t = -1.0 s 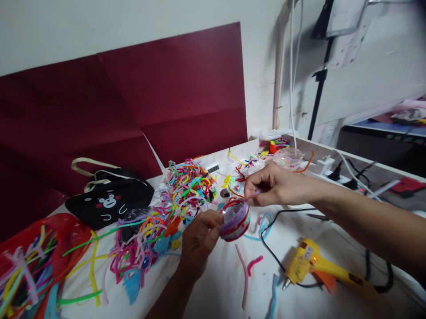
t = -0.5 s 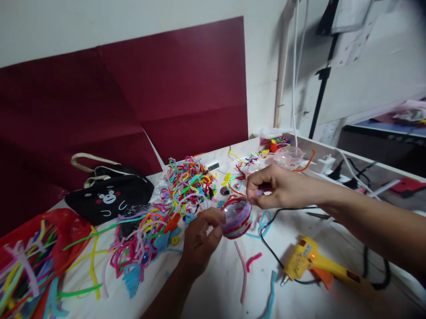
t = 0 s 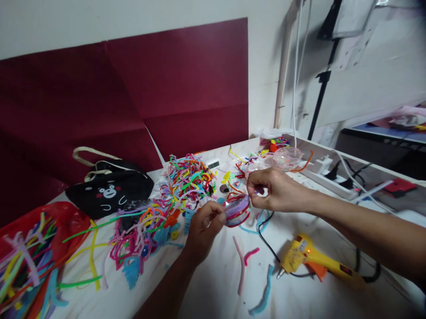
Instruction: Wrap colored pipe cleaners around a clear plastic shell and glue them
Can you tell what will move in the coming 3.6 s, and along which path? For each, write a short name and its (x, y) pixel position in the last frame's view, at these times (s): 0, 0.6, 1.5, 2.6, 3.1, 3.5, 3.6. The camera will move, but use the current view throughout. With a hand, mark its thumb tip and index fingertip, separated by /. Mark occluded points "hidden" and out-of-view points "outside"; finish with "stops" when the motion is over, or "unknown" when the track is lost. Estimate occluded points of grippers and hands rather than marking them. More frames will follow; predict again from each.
clear plastic shell wrapped in pipe cleaners: (236, 211) (245, 218) (227, 239) (233, 233) stops
short lavender pipe cleaner: (252, 193) (262, 179) hidden hidden hidden hidden hidden
left hand: (226, 212)/(222, 220) (242, 224)/(235, 228) (225, 257)/(224, 260) (235, 250)/(233, 252) (232, 247)/(231, 248) (230, 249)/(231, 248) (230, 250)/(231, 248)
right hand: (255, 198)/(255, 199) (266, 180)/(276, 182) (222, 182)/(224, 181) (197, 174)/(195, 170) (207, 190)/(208, 188) (202, 187)/(204, 185) unknown

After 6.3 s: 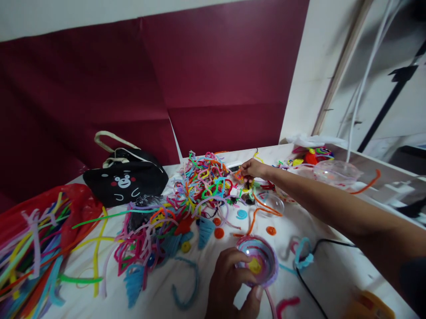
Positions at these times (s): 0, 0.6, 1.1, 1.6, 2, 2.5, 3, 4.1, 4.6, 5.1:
left hand: (253, 288)/(254, 285) (252, 281)/(253, 284) (250, 280)/(252, 281) (250, 281)/(251, 281) (252, 278)/(253, 282) (252, 286)/(252, 284) (254, 291)/(255, 287) stops
right hand: (233, 175)/(235, 174) (229, 181)/(230, 177) (228, 171)/(229, 168) (239, 157)/(240, 156) (250, 157)/(254, 156) (224, 177)/(224, 173) (217, 169)/(219, 164) unknown

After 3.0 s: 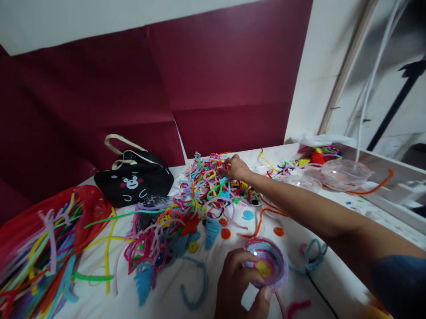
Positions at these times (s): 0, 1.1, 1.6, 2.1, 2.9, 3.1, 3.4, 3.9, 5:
clear plastic shell wrapped in pipe cleaners: (265, 263) (267, 265) (267, 265) (268, 265) (269, 268) (273, 272) (279, 278) (279, 279) (276, 275)
tangled bunch of multicolored pipe cleaners: (210, 180) hidden (208, 181) (207, 181) (203, 184) (204, 184) (206, 184) (206, 184) hidden
left hand: (263, 291)/(263, 287) (264, 289)/(264, 287) (263, 290)/(264, 289) (263, 290)/(264, 289) (268, 295)/(267, 293) (274, 305)/(270, 301) (278, 312)/(274, 306) (280, 316)/(274, 307) (272, 309)/(271, 303)

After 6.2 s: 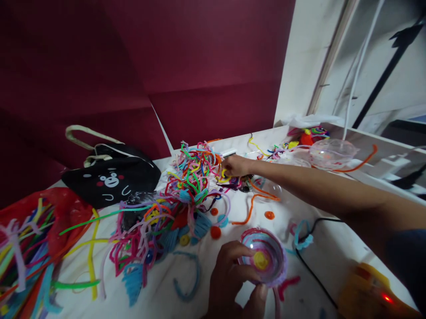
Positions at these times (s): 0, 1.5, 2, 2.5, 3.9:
right hand: (222, 179)/(221, 173) (228, 158)/(230, 155) (233, 162)/(233, 158) (231, 166)/(230, 163) (235, 166)/(235, 162)

